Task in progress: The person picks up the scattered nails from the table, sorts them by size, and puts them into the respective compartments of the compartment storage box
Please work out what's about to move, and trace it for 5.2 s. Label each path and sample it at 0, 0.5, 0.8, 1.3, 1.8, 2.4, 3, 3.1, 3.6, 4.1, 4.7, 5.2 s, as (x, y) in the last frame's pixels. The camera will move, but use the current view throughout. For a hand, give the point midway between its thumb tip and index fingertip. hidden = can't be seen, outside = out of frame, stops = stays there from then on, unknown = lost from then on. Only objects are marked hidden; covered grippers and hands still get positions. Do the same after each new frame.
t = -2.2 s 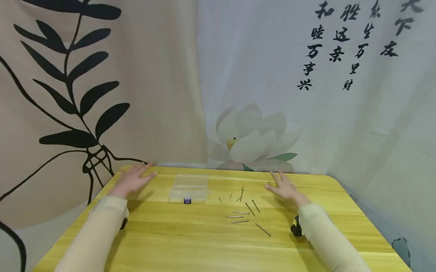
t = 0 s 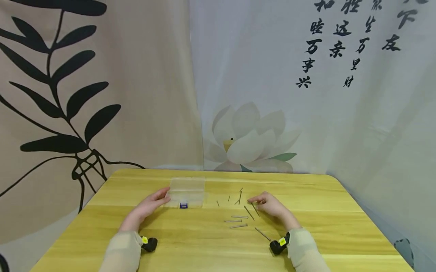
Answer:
long steel nail: (255, 209) (255, 207) (255, 205) (255, 205) (256, 205) (256, 205) (255, 205) (255, 205) (257, 198) (255, 191) (253, 191) (241, 185)
right hand: (249, 203) (249, 203) (249, 202) (250, 200) (252, 199) (254, 201) (258, 203) (258, 203) (258, 198) (258, 191) (256, 191) (242, 186)

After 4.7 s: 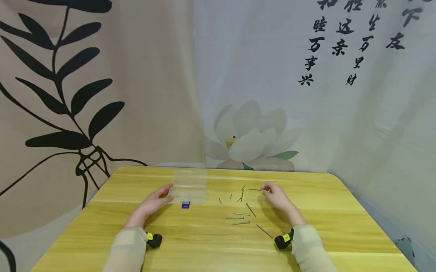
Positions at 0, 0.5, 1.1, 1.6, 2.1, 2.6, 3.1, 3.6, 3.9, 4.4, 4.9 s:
long steel nail: (255, 190) (242, 183) (219, 180) (206, 180) (197, 186) (195, 189) (197, 195) stops
right hand: (258, 190) (243, 184) (221, 180) (208, 179) (199, 185) (198, 188) (201, 183) (224, 176) (236, 178) (240, 185) (238, 188)

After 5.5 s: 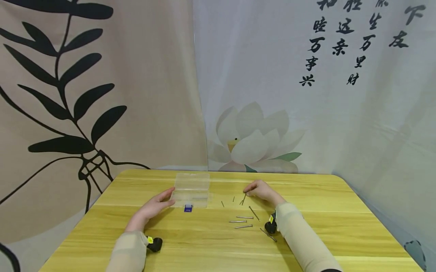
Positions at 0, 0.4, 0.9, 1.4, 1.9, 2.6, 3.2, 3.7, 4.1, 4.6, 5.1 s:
long steel nail: (244, 199) (242, 195) (240, 194) (240, 193) (241, 185) (241, 177) (227, 179) (218, 180) (207, 182) (198, 184) (197, 188)
right hand: (241, 192) (241, 191) (243, 192) (244, 194) (245, 187) (244, 178) (231, 180) (222, 181) (212, 182) (202, 184) (201, 188)

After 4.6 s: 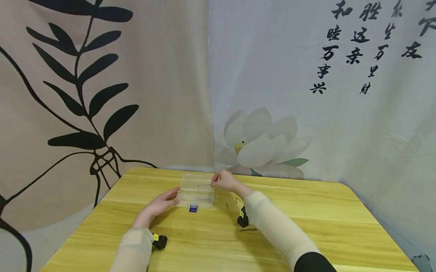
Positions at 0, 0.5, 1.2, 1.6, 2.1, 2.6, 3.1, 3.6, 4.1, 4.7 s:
long steel nail: (204, 185) (202, 190) (203, 195) hidden hidden hidden hidden hidden hidden hidden
right hand: (208, 185) (207, 190) (205, 192) (207, 189) (228, 189) (250, 207) (271, 233) (278, 245) (275, 241) (274, 237)

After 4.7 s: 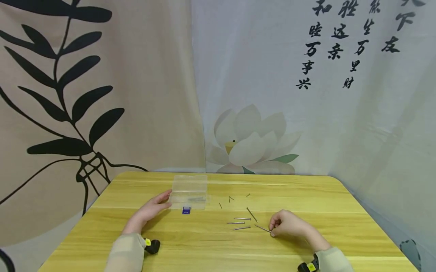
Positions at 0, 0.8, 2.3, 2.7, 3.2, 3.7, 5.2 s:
long steel nail: (263, 228) (264, 231) (262, 225) (263, 219) (251, 212) (239, 206) (199, 187)
right hand: (267, 233) (268, 232) (266, 222) (265, 215) (255, 208) (242, 203) (201, 184)

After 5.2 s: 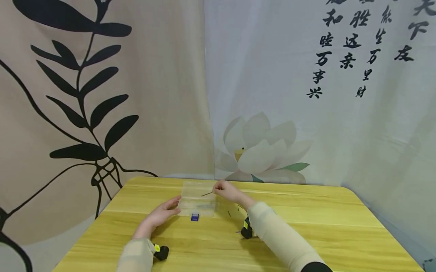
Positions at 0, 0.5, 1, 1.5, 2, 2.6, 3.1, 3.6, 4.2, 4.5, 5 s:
long steel nail: (261, 224) (261, 224) (261, 224) (261, 224) (261, 224) (265, 224) (266, 226) (268, 226) (265, 220) (265, 212) (262, 198)
right hand: (210, 192) (207, 198) (215, 196) (244, 203) (256, 212) (256, 218) (260, 218) (265, 220) (267, 216) (268, 208) (267, 197)

